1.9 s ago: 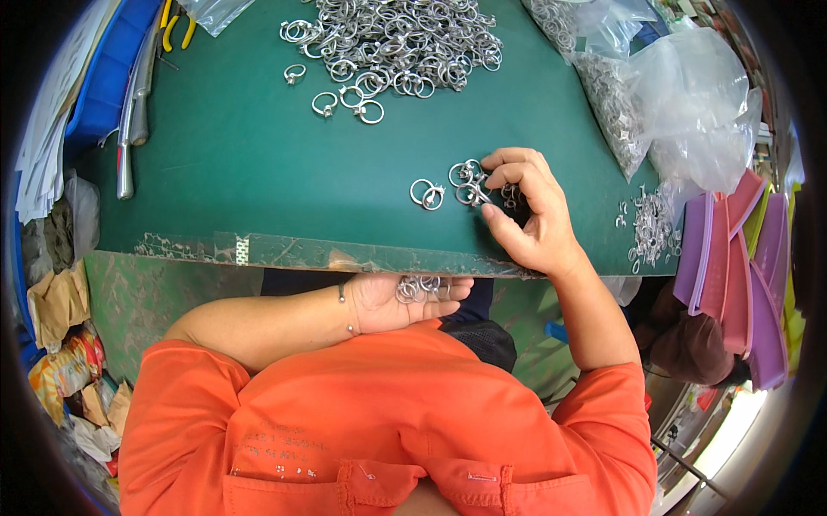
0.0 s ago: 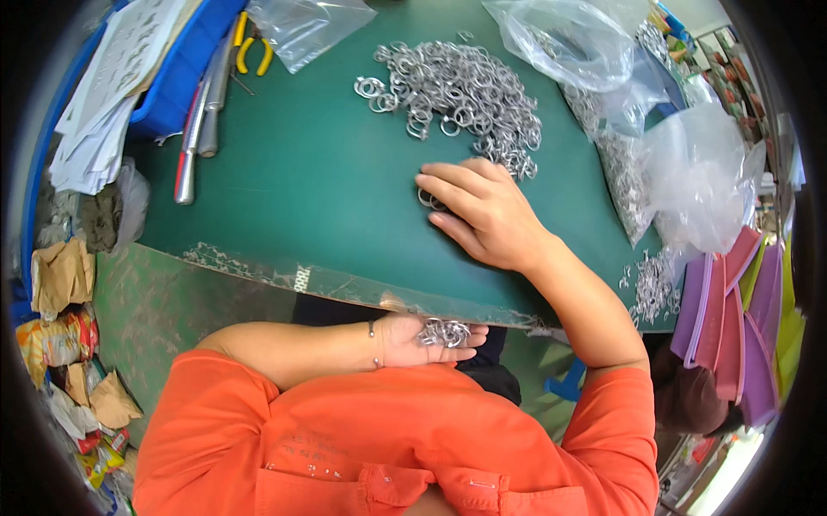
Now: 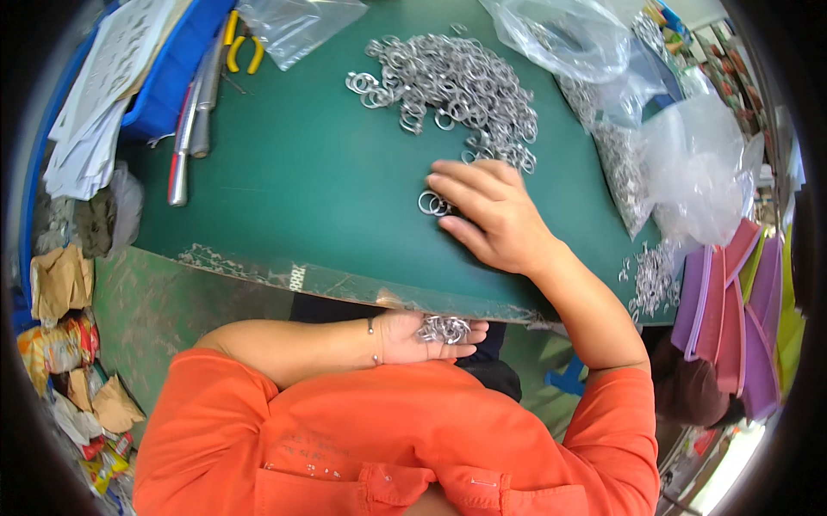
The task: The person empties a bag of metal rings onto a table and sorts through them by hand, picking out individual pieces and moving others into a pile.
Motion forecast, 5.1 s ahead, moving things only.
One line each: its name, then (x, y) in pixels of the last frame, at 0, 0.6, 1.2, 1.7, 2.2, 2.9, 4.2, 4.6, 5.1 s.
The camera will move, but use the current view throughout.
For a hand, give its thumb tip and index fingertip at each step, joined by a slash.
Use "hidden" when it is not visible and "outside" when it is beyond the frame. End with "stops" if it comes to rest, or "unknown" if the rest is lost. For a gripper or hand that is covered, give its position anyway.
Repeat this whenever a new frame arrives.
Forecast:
handful of silver rings: (445, 330) (443, 330) (442, 329) (442, 329) (442, 329) (444, 330) (445, 326) (496, 204) (547, 31)
left hand: (449, 296)/(477, 312) (450, 294)/(479, 313) (454, 298)/(478, 311) (452, 294)/(478, 309) (452, 294)/(478, 310) (453, 297)/(478, 311) (453, 291)/(479, 303) (440, 313)/(466, 323) outside/(553, 11)
right hand: (447, 217)/(436, 180) (529, 254)/(525, 235) (516, 266)/(513, 240) (516, 280)/(518, 266) (503, 289)/(505, 274) (503, 273)/(510, 255) (432, 256)/(426, 226) (427, 368)/(419, 355) (584, 16)/(574, 10)

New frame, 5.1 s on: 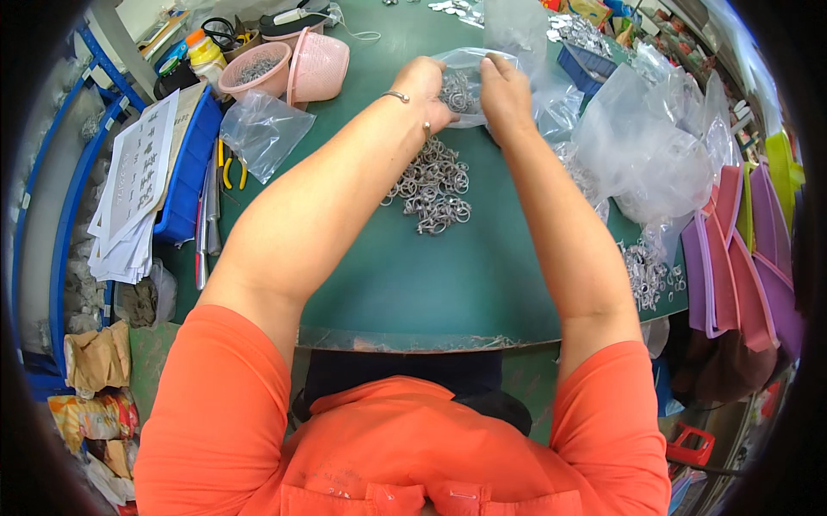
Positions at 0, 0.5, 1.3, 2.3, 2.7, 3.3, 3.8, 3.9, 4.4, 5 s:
small cluster of silver rings: hidden hidden (389, 243) (375, 240) (451, 292) (451, 292) (458, 290) (464, 279) (472, 271) hidden
left hand: (446, 62)/(458, 70) (413, 272)/(414, 256) (474, 353)/(481, 356) (447, 346)/(469, 351) (446, 344)/(469, 352) stops
right hand: (480, 64)/(476, 60) (465, 278)/(461, 258) (515, 276)/(510, 267) (403, 268)/(383, 247) (505, 274)/(500, 262) (480, 273)/(470, 263) (473, 283)/(466, 270) (478, 279)/(474, 266) (485, 280)/(482, 260) (473, 294)/(457, 280)

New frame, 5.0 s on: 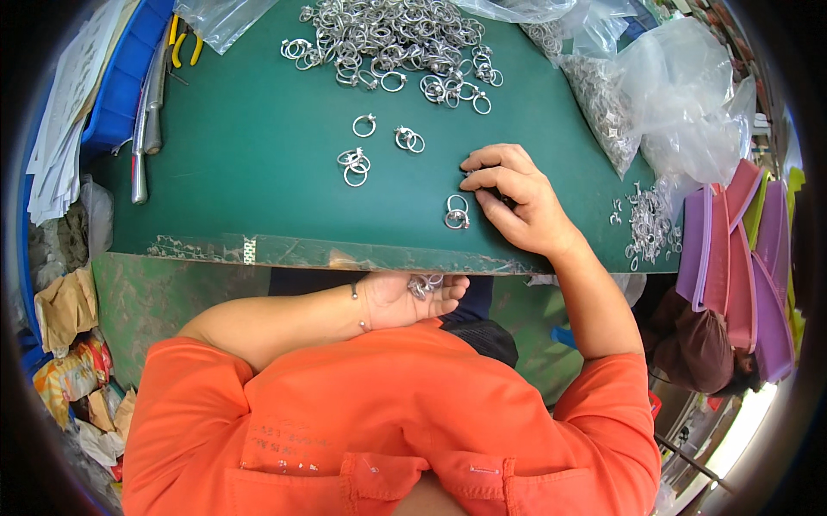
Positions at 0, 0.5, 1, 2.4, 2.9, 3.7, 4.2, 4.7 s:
handful of silver rings: (425, 285) (427, 287) (428, 285) (436, 281) (429, 279) (462, 236) hidden hidden
single silver ring: (364, 125) (364, 125) (368, 134) (279, 160) (164, 156) stops
left hand: (438, 254)/(460, 266) (429, 250)/(457, 263) (434, 251)/(460, 262) (437, 242)/(468, 259) (436, 248)/(456, 259) (492, 191)/(508, 202) outside (390, 203)/(414, 208)
right hand: (479, 202)/(462, 182) (423, 229)/(415, 214) (378, 129)/(368, 114) (313, 173)/(299, 161) (274, 95)/(266, 71) (520, 143)/(517, 116) (502, 183)/(509, 157) (456, 176)/(453, 150)

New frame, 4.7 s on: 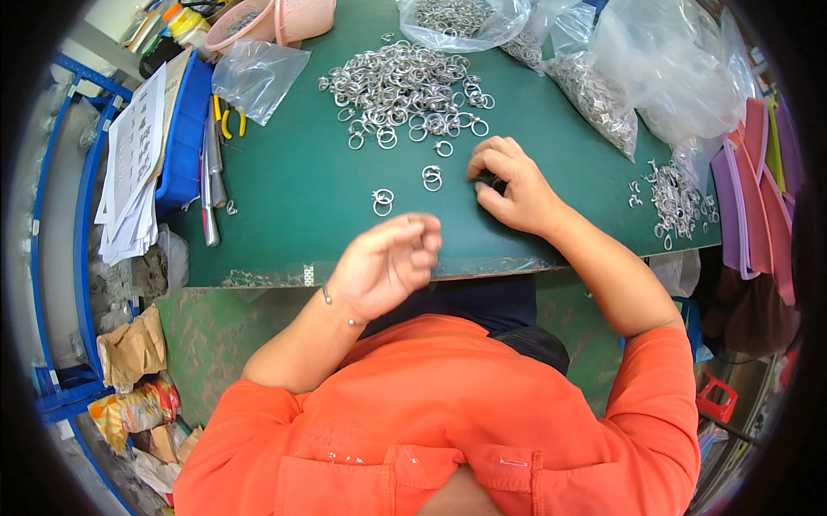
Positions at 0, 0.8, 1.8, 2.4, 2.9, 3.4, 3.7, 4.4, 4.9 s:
handful of silver rings: hidden (413, 314) (461, 300) (462, 299) (459, 301) (471, 303) (469, 304) (478, 302) (475, 297)
single silver ring: hidden hidden hidden hidden (498, 169) (498, 169) (500, 168) (447, 137) hidden
left hand: (414, 223)/(435, 224) (425, 295)/(451, 283) (466, 267)/(498, 275) (468, 270)/(499, 280) (467, 270)/(496, 278) (474, 268)/(508, 277) (473, 273)/(505, 284) (482, 275)/(511, 287) (477, 270)/(505, 280)
right hand: (474, 195)/(466, 172) (383, 294)/(369, 289) (523, 216)/(528, 192) (500, 206)/(502, 189) (522, 171)/(520, 153) (504, 267)/(485, 249) (509, 180)/(498, 162) (447, 133)/(440, 128) outside

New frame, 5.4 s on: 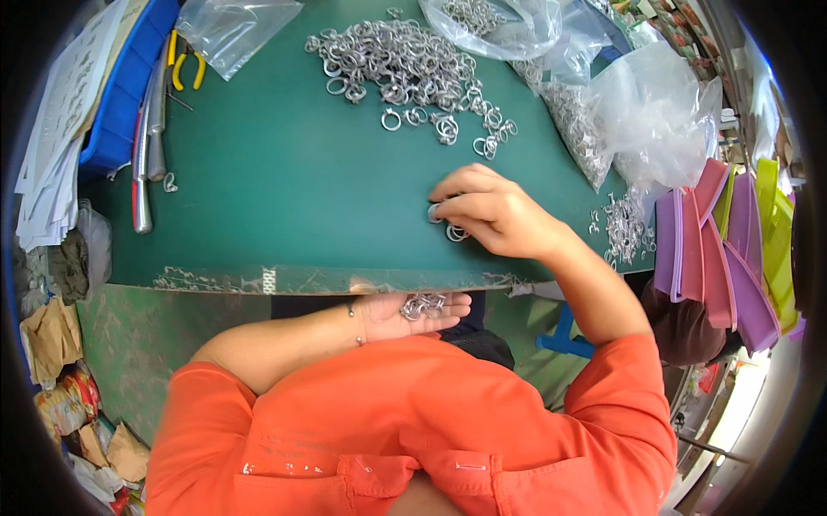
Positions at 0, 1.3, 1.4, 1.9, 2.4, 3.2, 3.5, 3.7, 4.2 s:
right hand: (457, 206)/(443, 202) (479, 227)/(474, 205) (488, 223)/(484, 199) (477, 193)/(485, 160) (486, 158)/(496, 149) (495, 140)/(495, 128) (486, 198)/(478, 176) (425, 302)/(409, 288) (417, 161)/(404, 137)

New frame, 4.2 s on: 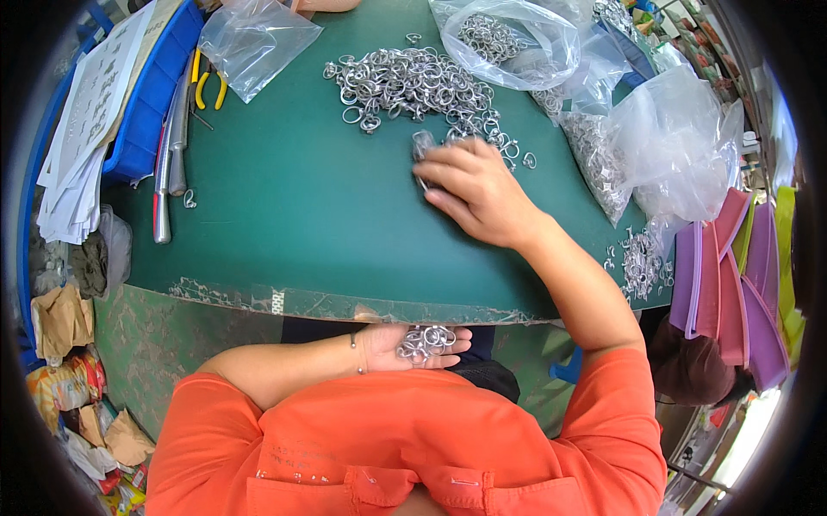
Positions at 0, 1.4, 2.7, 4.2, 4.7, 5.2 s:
handful of silver rings: (426, 343) (428, 343) (430, 342) (432, 340) (432, 340) (468, 204)
right hand: (435, 195)/(423, 170) (528, 259)/(531, 236) (491, 226)/(480, 216) (453, 267)/(447, 221) (422, 267)/(405, 221) (416, 381)/(414, 373)

